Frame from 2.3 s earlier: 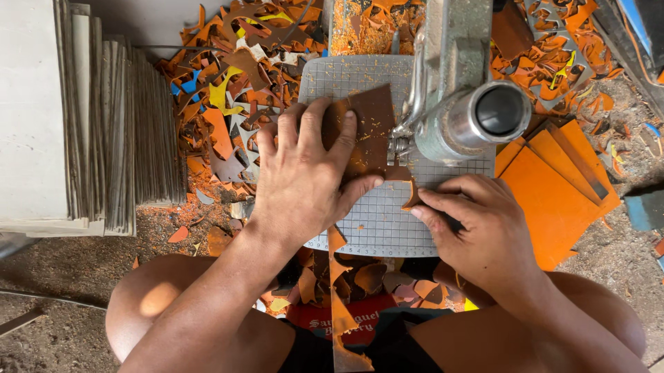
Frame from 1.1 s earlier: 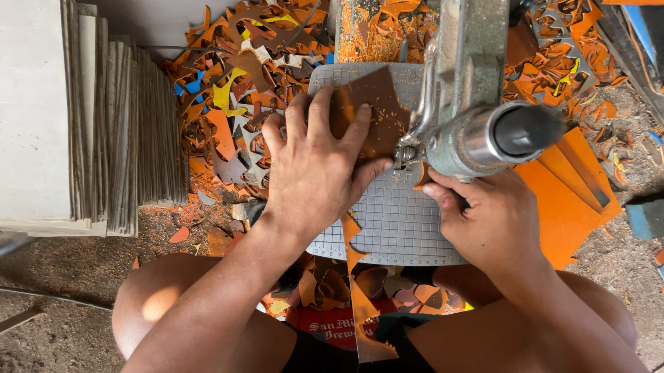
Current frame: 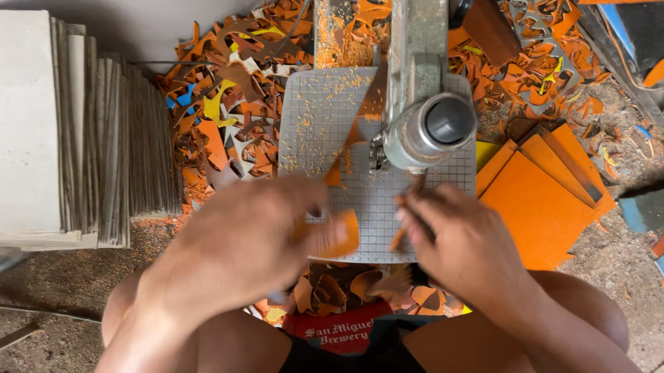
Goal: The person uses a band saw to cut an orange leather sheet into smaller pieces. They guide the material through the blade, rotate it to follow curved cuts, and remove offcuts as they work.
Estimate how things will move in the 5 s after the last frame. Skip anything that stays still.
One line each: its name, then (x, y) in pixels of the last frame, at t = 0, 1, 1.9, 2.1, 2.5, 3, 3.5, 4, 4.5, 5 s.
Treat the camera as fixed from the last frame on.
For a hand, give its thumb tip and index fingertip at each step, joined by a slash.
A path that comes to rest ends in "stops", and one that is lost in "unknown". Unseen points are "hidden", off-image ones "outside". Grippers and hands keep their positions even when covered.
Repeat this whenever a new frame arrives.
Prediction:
brown and orange leather piece: (332, 232) (399, 196) (390, 186) (390, 185) (392, 183) (391, 177) (390, 173) (399, 172) (416, 180) (407, 201)
left hand: (337, 222)/(317, 223) (354, 207)/(350, 183) (347, 178)/(342, 159) (350, 174)/(342, 158) (347, 164)/(340, 144) (350, 143)/(343, 110) (363, 123)/(347, 80) (346, 185)/(331, 171) (370, 234)/(370, 190) (366, 237)/(363, 181)
right hand: (403, 220)/(403, 201) (418, 224)/(418, 168) (428, 170)/(428, 177) (431, 173)/(430, 173) (428, 180)/(427, 168) (417, 191)/(432, 159) (407, 190)/(435, 158) (391, 191)/(434, 154) (393, 196)/(435, 150) (428, 250)/(425, 211)

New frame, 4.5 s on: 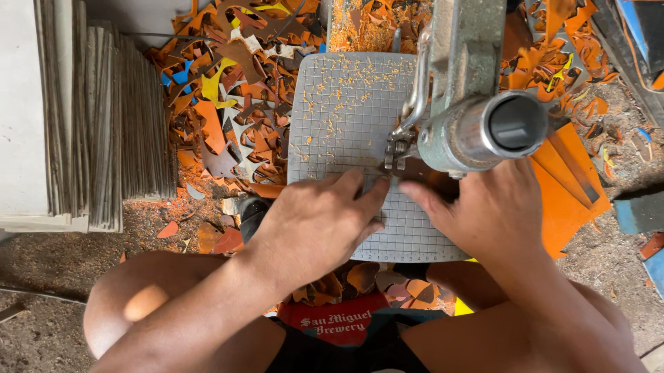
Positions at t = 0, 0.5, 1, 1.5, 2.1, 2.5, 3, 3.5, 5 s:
brown and orange leather piece: (427, 176) (417, 198) (414, 197) (415, 192) (414, 187) (413, 182) (414, 178) (413, 176) (420, 170)
left hand: (378, 231)/(381, 185) (373, 234)/(373, 175) (382, 233)/(375, 163) (385, 222)/(376, 151) (389, 206)/(380, 134) (393, 202)/(383, 123) (393, 220)/(386, 118) (388, 200)/(371, 144) (384, 177)/(357, 160)
right hand: (402, 192)/(449, 145) (435, 248)/(435, 208) (420, 240)/(429, 204) (421, 233)/(431, 198) (410, 225)/(427, 187) (407, 215)/(427, 180) (407, 205)/(428, 174) (402, 198)/(425, 171) (442, 152)/(433, 130)

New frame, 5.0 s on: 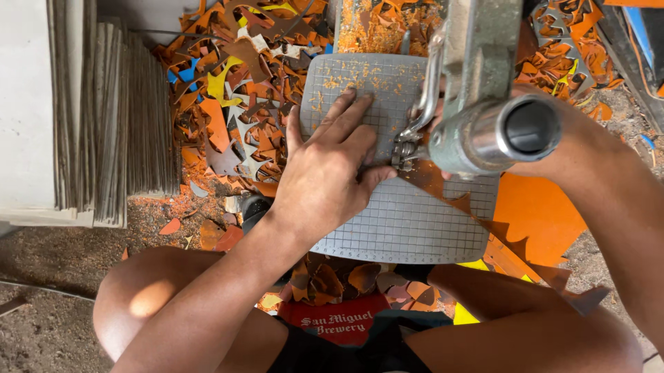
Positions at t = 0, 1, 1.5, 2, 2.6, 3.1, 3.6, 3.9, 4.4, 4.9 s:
brown and orange leather piece: (425, 171) (428, 168) (433, 174) (426, 179) (424, 174) (420, 163) (426, 137) (426, 127) (535, 67) (579, 101)
long jagged leather strip: hidden hidden hidden hidden hidden hidden (416, 243) (412, 234) (401, 215) (281, 80)
left hand: (390, 177)/(364, 160) (427, 275)/(420, 226) (404, 232)/(385, 209) (369, 209)/(353, 196) (373, 200)/(362, 194) (376, 193)/(362, 183) (377, 171)/(363, 163) (383, 154)/(365, 142) (367, 119)/(355, 117) outside
right hand: (448, 153)/(440, 131) (435, 177)/(456, 144) (421, 185)/(448, 147) (417, 202)/(451, 180) (418, 189)/(448, 155) (420, 178)/(444, 162) (440, 162)/(454, 145) (445, 156)/(457, 133) (562, 45)/(555, 56) (611, 85)/(602, 102)

